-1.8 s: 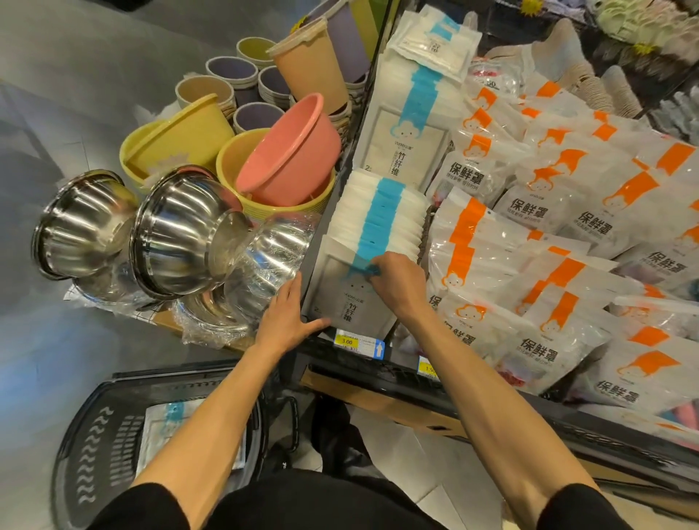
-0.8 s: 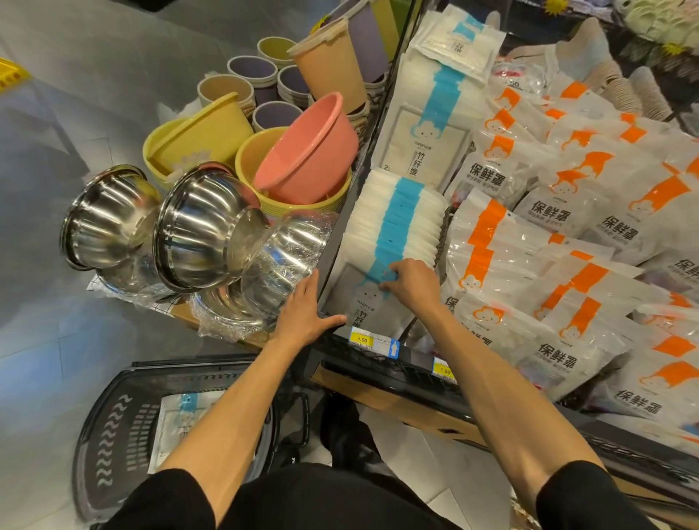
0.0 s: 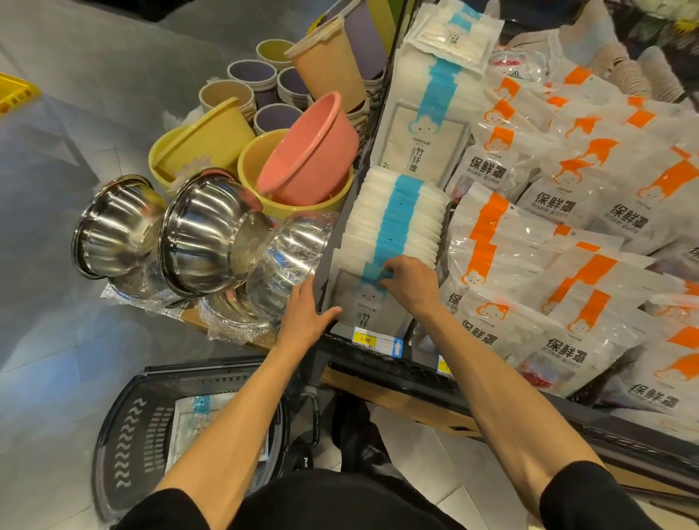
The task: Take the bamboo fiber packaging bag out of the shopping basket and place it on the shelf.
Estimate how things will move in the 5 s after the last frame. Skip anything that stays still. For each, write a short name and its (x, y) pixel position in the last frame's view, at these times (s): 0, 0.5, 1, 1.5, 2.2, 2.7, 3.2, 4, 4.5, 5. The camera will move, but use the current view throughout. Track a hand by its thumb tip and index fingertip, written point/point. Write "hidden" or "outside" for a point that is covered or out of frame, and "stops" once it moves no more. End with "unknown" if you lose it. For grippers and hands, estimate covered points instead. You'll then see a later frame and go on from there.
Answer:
white bamboo fiber bag with blue stripe: (367, 302) (374, 300) (373, 294) (377, 292) (371, 300) (371, 300) (365, 311) stops
left hand: (340, 307)/(311, 274) (373, 278)/(356, 295) (381, 267)/(345, 294) (383, 270)/(352, 275) (375, 284)/(343, 297) (371, 286)/(351, 289) (353, 297)/(344, 280) (254, 365)/(249, 322) (117, 407)/(117, 365) (67, 434)/(69, 402)
right hand: (382, 280)/(386, 272) (398, 272)/(410, 237) (387, 275)/(404, 223) (389, 275)/(402, 221) (382, 279)/(406, 225) (385, 281)/(406, 230) (395, 293)/(405, 255) (337, 383)/(354, 342) (235, 416)/(257, 367) (168, 428)/(197, 392)

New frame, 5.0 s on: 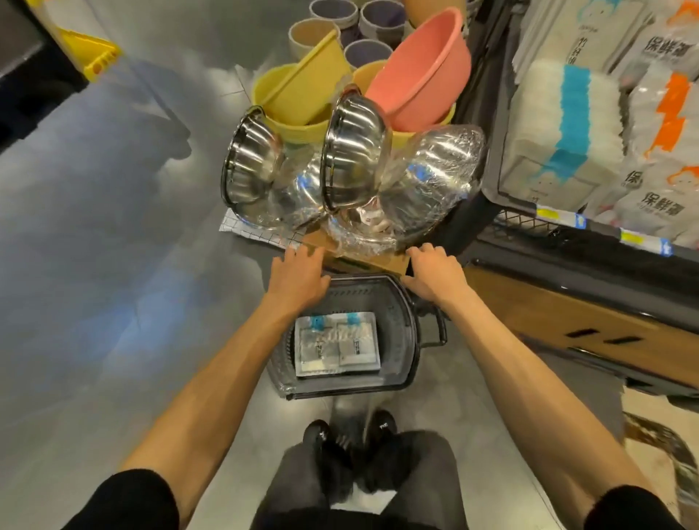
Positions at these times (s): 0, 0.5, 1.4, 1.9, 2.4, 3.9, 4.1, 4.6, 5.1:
white bamboo fiber bag with blue stripe: (356, 341) (356, 341) (356, 343) (352, 344) (351, 345) (434, 332) (492, 333) (578, 332) (604, 248)
white bamboo fiber bag with blue stripe: (317, 344) (317, 344) (317, 346) (316, 347) (315, 347) (361, 321) (407, 319) (480, 313) (463, 268)
left hand: (327, 276)/(317, 256) (314, 315)/(307, 300) (315, 338)/(296, 333) (314, 338)/(290, 338) (314, 344)/(295, 340) (358, 297)/(356, 295) (405, 293)/(404, 290) (468, 286)/(461, 279) (442, 247)/(434, 242)
right hand: (401, 277)/(412, 254) (367, 315)/(376, 300) (360, 332)/(375, 328) (356, 337)/(377, 327) (358, 336)/(373, 332) (466, 309)/(464, 311) (528, 310)/(522, 310) (615, 312)/(608, 305) (640, 233)/(631, 225)

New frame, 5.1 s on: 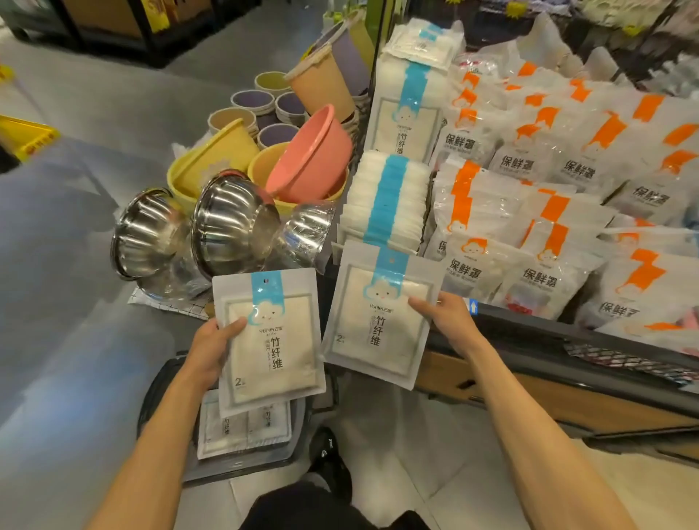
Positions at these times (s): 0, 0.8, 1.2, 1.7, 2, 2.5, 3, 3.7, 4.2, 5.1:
white bamboo fiber bag with blue stripe: (381, 315) (386, 242) (387, 215) (380, 235) (379, 252) (380, 257) (374, 258) (372, 254) (378, 258) hidden
white bamboo fiber bag with blue stripe: (270, 341) (283, 295) (295, 282) (300, 284) (302, 282) (302, 284) (298, 282) (295, 281) (306, 277) (372, 245)
left hand: (248, 322)/(248, 317) (260, 277)/(260, 272) (273, 266)/(273, 260) (279, 267)/(279, 262) (282, 266)/(282, 260) (282, 268)/(282, 261) (277, 266)/(277, 260) (275, 267)/(275, 262) (285, 261)/(286, 254) (358, 228)/(356, 220)
right hand: (412, 299)/(409, 292) (411, 228)/(413, 226) (412, 204)/(415, 201) (400, 225)/(410, 243) (397, 245)/(405, 263) (398, 256)/(408, 275) (390, 254)/(400, 267) (392, 249)/(403, 264) (401, 257)/(411, 268) (394, 222)/(404, 210)

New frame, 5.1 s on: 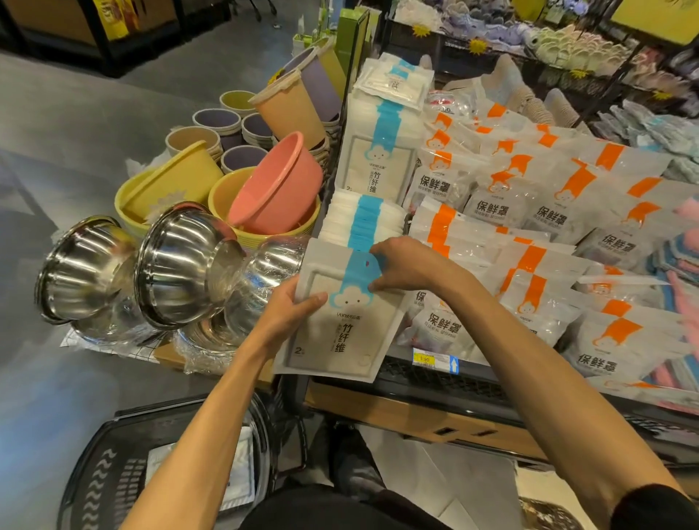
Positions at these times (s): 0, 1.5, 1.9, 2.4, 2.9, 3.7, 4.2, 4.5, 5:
left hand: (329, 295)/(327, 283) (321, 329)/(286, 290) (323, 328)/(288, 290) (322, 329)/(288, 291) (316, 332)/(288, 290) (281, 323)/(270, 289) (212, 391)/(193, 343) (172, 413)/(154, 369) (49, 454)/(52, 413)
right hand: (370, 286)/(381, 270) (353, 291)/(365, 276) (354, 298)/(363, 291) (349, 299)/(365, 291) (361, 289)/(366, 283) (337, 335)/(351, 303) (308, 397)/(322, 347) (270, 422)/(285, 365) (176, 441)/(194, 403)

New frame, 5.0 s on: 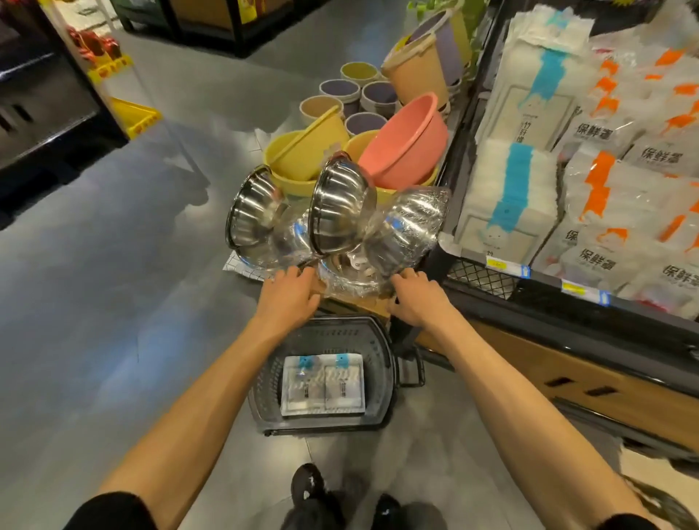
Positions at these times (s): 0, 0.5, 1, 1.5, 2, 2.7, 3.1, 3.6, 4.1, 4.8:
white bamboo fiber bag with blue stripe: (343, 382) (343, 382) (343, 382) (342, 384) (341, 385) (333, 388) (326, 382) (381, 429) (477, 498) (501, 347)
white bamboo fiber bag with blue stripe: (304, 385) (304, 385) (304, 385) (303, 386) (303, 386) (299, 382) (278, 378) (314, 422) (400, 455) (409, 330)
left hand: (316, 293)/(310, 271) (291, 343)/(283, 329) (302, 375)/(294, 368) (298, 383)/(284, 381) (293, 385)/(284, 385) (290, 377)/(290, 375) (268, 370)/(270, 366) (301, 406)/(306, 402) (384, 436)/(389, 429) (388, 315)/(389, 307)
right hand: (388, 303)/(395, 283) (347, 345)/(355, 332) (350, 371)/(356, 360) (348, 377)/(361, 369) (343, 379)/(367, 365) (344, 380)/(349, 378) (343, 367)/(344, 368) (412, 403)/(412, 405) (519, 480)/(513, 467) (538, 334)/(533, 329)

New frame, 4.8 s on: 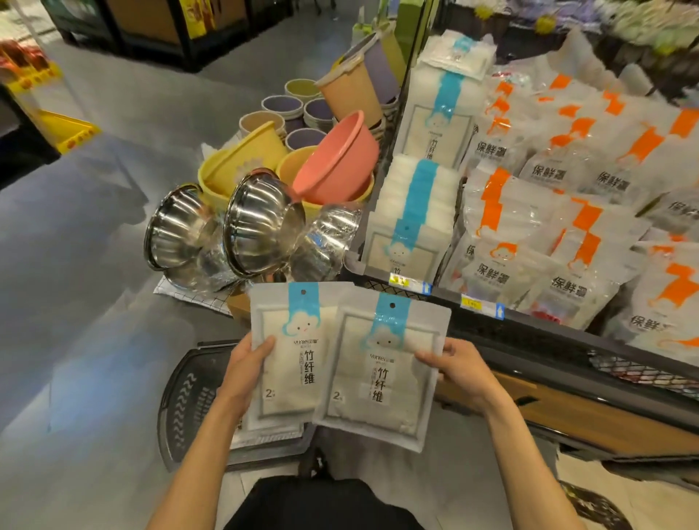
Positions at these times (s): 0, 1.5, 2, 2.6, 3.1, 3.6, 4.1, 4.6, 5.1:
white bamboo fiber bag with blue stripe: (381, 369) (402, 226) (402, 233) (404, 233) (401, 235) (402, 231) (410, 201) stops
white bamboo fiber bag with blue stripe: (296, 355) (305, 281) (310, 280) (318, 276) (323, 280) (342, 295) (390, 283) (413, 257) (417, 222)
left hand: (272, 341)/(277, 331) (279, 268)/(281, 263) (285, 267)/(286, 264) (293, 266)/(295, 259) (298, 267)/(302, 261) (320, 279)/(324, 272) (375, 269)/(376, 268) (387, 245)/(391, 239) (382, 257)/(354, 234)
right hand: (417, 354)/(415, 348) (428, 247)/(431, 247) (425, 258)/(427, 259) (422, 261)/(433, 275) (421, 259)/(433, 269) (435, 259)/(439, 253) (414, 260)/(411, 232) (427, 234)/(432, 225) (427, 207)/(441, 198)

